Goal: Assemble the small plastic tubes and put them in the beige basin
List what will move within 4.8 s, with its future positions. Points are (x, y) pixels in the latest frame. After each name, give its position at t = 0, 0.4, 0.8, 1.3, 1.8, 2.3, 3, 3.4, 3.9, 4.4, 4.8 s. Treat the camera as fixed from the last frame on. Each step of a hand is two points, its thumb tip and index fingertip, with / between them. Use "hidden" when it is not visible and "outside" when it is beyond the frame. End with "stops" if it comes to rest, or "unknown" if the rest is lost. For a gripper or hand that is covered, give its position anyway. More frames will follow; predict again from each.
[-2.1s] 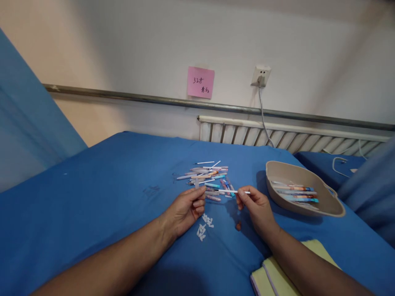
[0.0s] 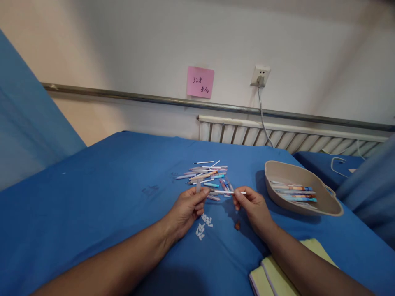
thin white pen refill: (228, 192) (227, 195) (225, 198) (229, 192) (233, 188) (232, 189) (222, 203) (223, 200) (207, 183) (199, 178) (201, 179)
translucent gray pen grip tube: (198, 188) (200, 190) (202, 193) (199, 191) (203, 193) (203, 193) (211, 206) (211, 204) (203, 194) (196, 189) (197, 190)
left hand: (211, 190)/(210, 193) (214, 193)/(211, 197) (217, 198)/(213, 197) (204, 183)/(211, 190) (213, 193)/(215, 194) (212, 193)/(214, 193) (220, 208)/(223, 210) (220, 204)/(221, 211) (207, 188)/(211, 190) (201, 185)/(201, 182) (203, 187)/(202, 184)
right hand: (236, 192)/(235, 199) (232, 195)/(231, 201) (230, 197)/(229, 203) (238, 191)/(235, 198) (240, 188)/(238, 194) (240, 189)/(238, 195) (230, 201)/(221, 198) (238, 194)/(223, 189) (247, 183)/(236, 186) (239, 185)/(238, 185) (232, 185)/(233, 181)

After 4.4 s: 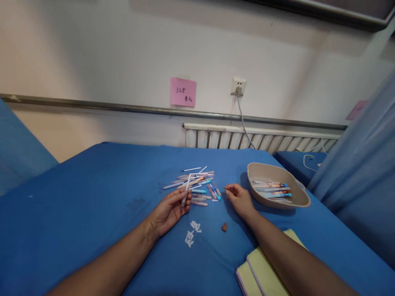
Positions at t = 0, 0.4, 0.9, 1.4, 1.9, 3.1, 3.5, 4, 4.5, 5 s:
thin white pen refill: (187, 187) (189, 189) (193, 191) (194, 191) (198, 193) hidden hidden hidden hidden hidden
translucent gray pen grip tube: (185, 199) (185, 200) (187, 198) (187, 196) (188, 198) (189, 203) (194, 199) (193, 198) (194, 199) (191, 202)
pale patterned pen barrel: hidden (216, 189) (215, 187) (219, 184) (217, 187) (211, 199) stops
left hand: (189, 195)/(189, 191) (190, 196)/(190, 193) (192, 195)/(195, 197) (191, 194)/(192, 194) (192, 195)/(194, 195) (197, 203)/(197, 202) (193, 195)/(194, 202) (195, 200)/(194, 194) (194, 194)/(194, 199) (198, 205)/(195, 198)
right hand: (225, 190)/(225, 190) (220, 190)/(221, 187) (218, 189)/(219, 186) (223, 183)/(222, 186) (223, 182)/(222, 188) (207, 199)/(207, 200) stops

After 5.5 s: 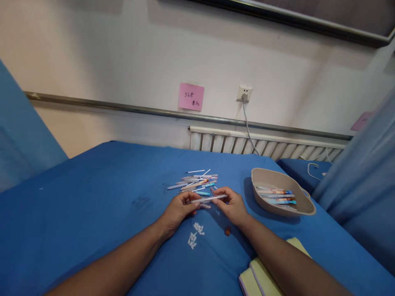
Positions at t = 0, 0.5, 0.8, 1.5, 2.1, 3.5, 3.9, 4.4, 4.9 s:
translucent gray pen grip tube: (198, 201) (202, 199) (197, 198) (205, 185) (264, 185) hidden hidden hidden hidden
pale patterned pen barrel: (217, 197) (219, 196) (217, 197) (216, 190) (279, 185) hidden hidden hidden hidden
left hand: (203, 204)/(200, 200) (200, 197)/(199, 200) (200, 201)/(197, 197) (199, 197)/(196, 190) (199, 195)/(198, 192) (182, 193)/(182, 190) (177, 189)/(177, 187) (178, 195)/(182, 190) (180, 195)/(186, 188)
right hand: (214, 201)/(214, 195) (215, 198)/(215, 196) (214, 199)/(213, 197) (214, 194)/(212, 189) (283, 188)/(281, 186) (221, 194)/(219, 191) (220, 198)/(215, 189) (216, 199)/(212, 196) (215, 197)/(212, 196)

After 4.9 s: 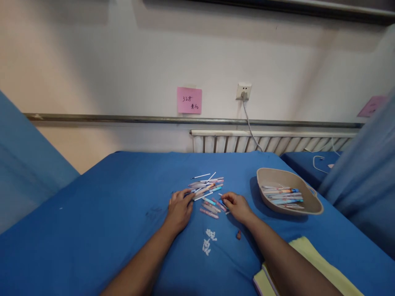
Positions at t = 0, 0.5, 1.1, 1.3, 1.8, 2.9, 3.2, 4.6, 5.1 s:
thin white pen refill: (203, 197) (208, 200) (207, 205) (210, 206) (222, 206) (227, 202) stops
translucent gray pen grip tube: hidden hidden hidden hidden hidden (210, 222) (210, 224) (204, 204) (204, 205)
left hand: (191, 202)/(196, 194) (186, 199)/(191, 194) (189, 201)/(192, 198) (191, 202)/(195, 197) (206, 220)/(210, 219) (207, 220)/(207, 218) (208, 223)/(208, 222) (203, 206)/(202, 204) (204, 207)/(202, 205)
right hand: (224, 200)/(221, 199) (215, 199)/(208, 195) (214, 208)/(211, 206) (217, 209)/(214, 208) (230, 202)/(229, 205) (232, 197)/(231, 199) stops

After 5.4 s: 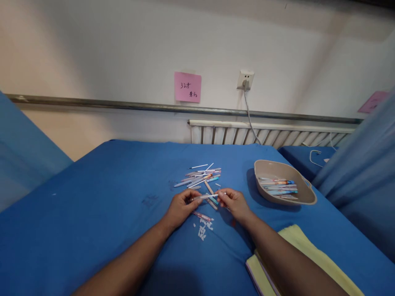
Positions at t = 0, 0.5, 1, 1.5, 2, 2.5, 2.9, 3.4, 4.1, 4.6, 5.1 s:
thin white pen refill: (212, 196) (217, 196) (224, 189) (220, 190) (220, 190) (217, 187) (216, 191) (215, 192) (214, 198) (214, 196) (221, 189)
translucent gray pen grip tube: (201, 198) (203, 202) (201, 208) stops
left hand: (203, 200)/(202, 198) (203, 204)/(203, 205) (183, 187)/(186, 186) (186, 187)/(186, 188) (187, 188)/(190, 187) (188, 185)/(188, 187) (199, 193)/(197, 190) (202, 195)/(198, 192) (204, 198)/(202, 197) (200, 189)/(201, 193) (200, 199)/(200, 200)
right hand: (219, 193)/(216, 197) (225, 187)/(223, 192) (234, 181)/(231, 187) (230, 184)/(227, 189) (229, 185)/(227, 190) (226, 186)/(225, 189) (223, 188)/(222, 190) (221, 189)/(221, 190) (216, 196)/(215, 199) (216, 196)/(216, 199) (223, 189)/(223, 193)

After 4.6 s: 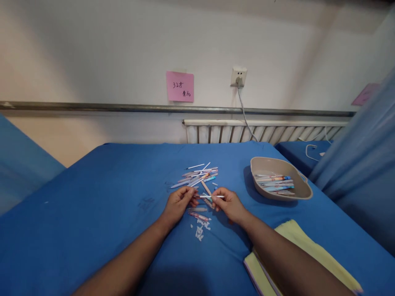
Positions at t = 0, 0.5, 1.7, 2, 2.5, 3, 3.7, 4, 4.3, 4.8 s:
thin white pen refill: (210, 197) (217, 190) (217, 189) (217, 189) (217, 190) (210, 198) (201, 186) (200, 185) stops
translucent gray pen grip tube: (199, 210) (199, 210) (195, 190) (193, 190) (193, 191) (199, 200) (192, 194) stops
left hand: (195, 190)/(198, 194) (196, 200)/(196, 202) (194, 192)/(194, 192) (193, 192)/(194, 191) (193, 193)/(194, 190) (202, 202)/(204, 199) (197, 194)/(197, 191) (196, 193)/(196, 190) stops
right hand: (212, 196)/(213, 200) (219, 189)/(220, 193) (218, 190)/(219, 193) (218, 190)/(220, 193) (218, 190)/(219, 193) (212, 201)/(210, 189) (207, 212)/(204, 210) (204, 220)/(202, 216) (206, 216)/(204, 214) (206, 217)/(204, 212)

